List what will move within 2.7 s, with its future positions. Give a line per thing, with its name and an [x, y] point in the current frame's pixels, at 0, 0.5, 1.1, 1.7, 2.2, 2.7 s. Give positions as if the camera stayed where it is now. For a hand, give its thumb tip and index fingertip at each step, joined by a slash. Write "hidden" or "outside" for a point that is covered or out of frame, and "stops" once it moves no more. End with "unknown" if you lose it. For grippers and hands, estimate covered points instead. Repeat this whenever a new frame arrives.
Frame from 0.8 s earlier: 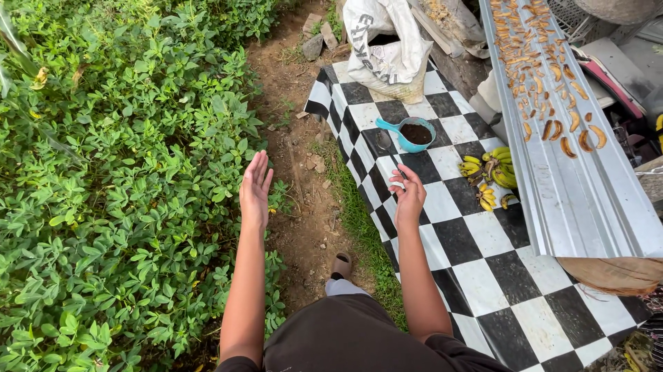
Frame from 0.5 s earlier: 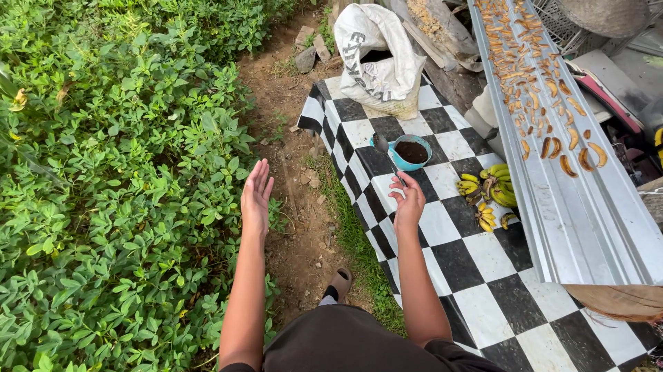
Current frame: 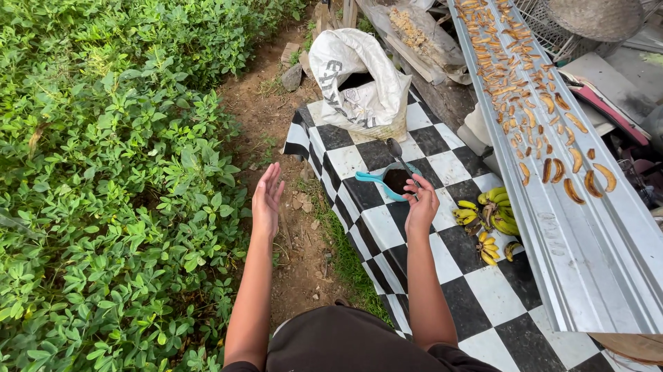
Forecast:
metal spoon: [404, 165] [405, 154] [413, 123] [446, 139] [483, 149] [480, 161]
left hand: [261, 178]/[272, 163] [272, 148]/[283, 137] [302, 92]/[316, 90] [356, 83]/[369, 85] [407, 82]/[419, 85] [420, 88]/[432, 92]
right hand: [422, 187]/[415, 174] [424, 164]/[417, 159] [429, 138]/[423, 132] [462, 152]/[459, 151] [505, 164]/[500, 162] [497, 175]/[491, 172]

